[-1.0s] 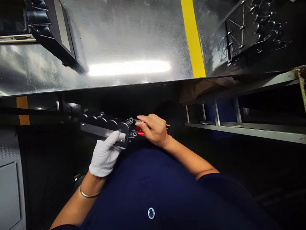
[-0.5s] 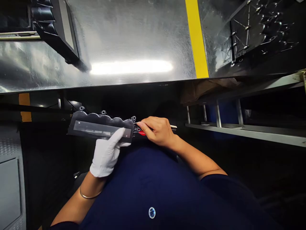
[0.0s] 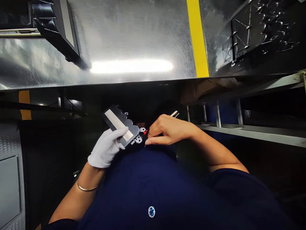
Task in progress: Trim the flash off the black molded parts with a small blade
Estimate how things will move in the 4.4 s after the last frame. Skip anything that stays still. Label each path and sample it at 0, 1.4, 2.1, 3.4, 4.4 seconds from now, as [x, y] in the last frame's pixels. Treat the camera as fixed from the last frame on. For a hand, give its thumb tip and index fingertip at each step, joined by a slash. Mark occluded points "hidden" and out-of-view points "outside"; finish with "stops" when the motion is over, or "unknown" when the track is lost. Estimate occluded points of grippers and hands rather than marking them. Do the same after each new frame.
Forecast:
black molded plastic part: [122, 127] [129, 124] [129, 144] [130, 142] [130, 142]
small metal trimming blade: [164, 125] [153, 127] [152, 126] [152, 131] [155, 129]
left hand: [129, 128]/[130, 126] [123, 122]/[128, 123] [131, 129]/[126, 139] [127, 128]/[125, 136] [127, 127]/[124, 136]
right hand: [145, 142]/[151, 143] [137, 138]/[131, 119] [143, 128]/[139, 126] [142, 129]/[141, 136] [142, 134]/[144, 140]

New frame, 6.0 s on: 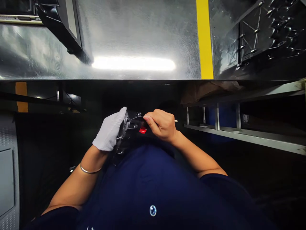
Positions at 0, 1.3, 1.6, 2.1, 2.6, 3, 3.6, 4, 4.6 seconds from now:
black molded plastic part: [124, 133] [127, 130] [128, 130] [132, 130] [126, 88] outside stops
black molded plastic part: [259, 32] [259, 32] [259, 32] [259, 32] [259, 32] [259, 32] [187, 63] [141, 99] [140, 102]
small metal trimming blade: [156, 118] [157, 123] [157, 127] [157, 127] [154, 99] outside [213, 72] [173, 78] [181, 71]
right hand: [146, 117]/[145, 122] [143, 122]/[143, 127] [143, 127]/[148, 135] [142, 146]/[153, 137] [132, 98]/[135, 74] outside [203, 65]/[200, 68] [162, 79]/[160, 79] [154, 67]/[160, 75]

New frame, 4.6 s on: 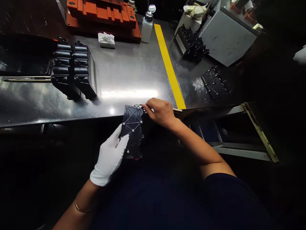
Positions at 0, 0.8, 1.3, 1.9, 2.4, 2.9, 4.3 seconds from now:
black molded plastic part: [132, 131] [131, 131] [131, 130] [131, 130] [132, 130] [131, 130] [120, 139]
small metal trimming blade: [162, 108] [163, 120] [164, 121] [163, 123] [163, 127] [164, 124] [154, 136]
right hand: [142, 106]/[147, 110] [146, 121]/[148, 123] [146, 120]/[148, 123] [147, 121]/[149, 124] [148, 123]/[148, 126] [149, 121]/[150, 124] [142, 137]/[141, 136]

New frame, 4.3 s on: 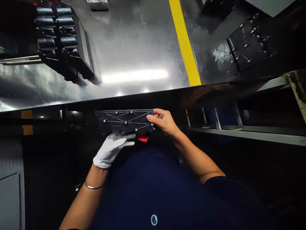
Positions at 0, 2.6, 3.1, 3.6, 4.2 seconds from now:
black molded plastic part: [126, 121] [96, 117] [82, 133] [98, 128] [111, 125]
small metal trimming blade: [161, 117] [140, 120] [138, 127] [140, 131] [147, 140]
left hand: [125, 132]/[125, 126] [105, 116]/[107, 113] [115, 122]/[103, 113] unknown
right hand: [147, 118]/[146, 117] [128, 125]/[131, 115] [130, 125]/[130, 126] [135, 132]/[133, 131] [137, 147]/[134, 145]

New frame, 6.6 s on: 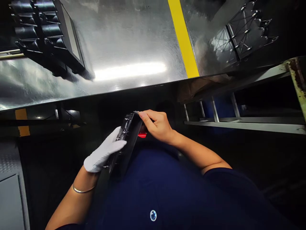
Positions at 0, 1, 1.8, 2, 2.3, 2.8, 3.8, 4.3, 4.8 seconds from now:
black molded plastic part: [124, 144] [126, 130] [129, 132] [123, 132] [124, 135] [130, 142] [123, 140] stops
small metal trimming blade: [149, 118] [161, 118] [160, 123] [161, 121] [160, 122] [160, 128] [151, 122] stops
left hand: [126, 139]/[131, 125] [129, 137]/[115, 123] [132, 139]/[121, 125] [127, 137]/[118, 126] [123, 141]/[119, 130] [124, 147]/[124, 136] [124, 137]/[126, 131] [125, 140]/[127, 131] [124, 138]/[125, 134]
right hand: [140, 115]/[136, 119] [140, 136]/[149, 125] [142, 141]/[155, 132] [148, 125]/[150, 128] [144, 127]/[151, 131] [147, 140]/[164, 138] [133, 149]/[144, 130] [138, 153]/[149, 134] [135, 151]/[147, 133]

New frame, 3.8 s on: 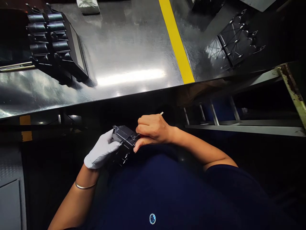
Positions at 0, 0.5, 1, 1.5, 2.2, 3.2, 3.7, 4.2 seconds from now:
black molded plastic part: [123, 143] [124, 145] [123, 145] [126, 137] [120, 131] [118, 135] stops
small metal trimming blade: [149, 126] [149, 128] [149, 127] [141, 133] [144, 123] [146, 129] [148, 131] [149, 135]
left hand: [123, 141]/[126, 135] [124, 143]/[127, 135] [123, 141]/[125, 137] [127, 141]/[126, 130] [117, 130]/[120, 123] [118, 134]/[120, 130] [122, 145]/[120, 135] [120, 140]/[121, 135]
right hand: [132, 152]/[142, 134] [137, 156]/[148, 138] [134, 154]/[146, 137] [132, 142]/[140, 136] [140, 120]/[133, 123] [137, 130]/[138, 132] [139, 130]/[142, 138] [137, 159]/[146, 145]

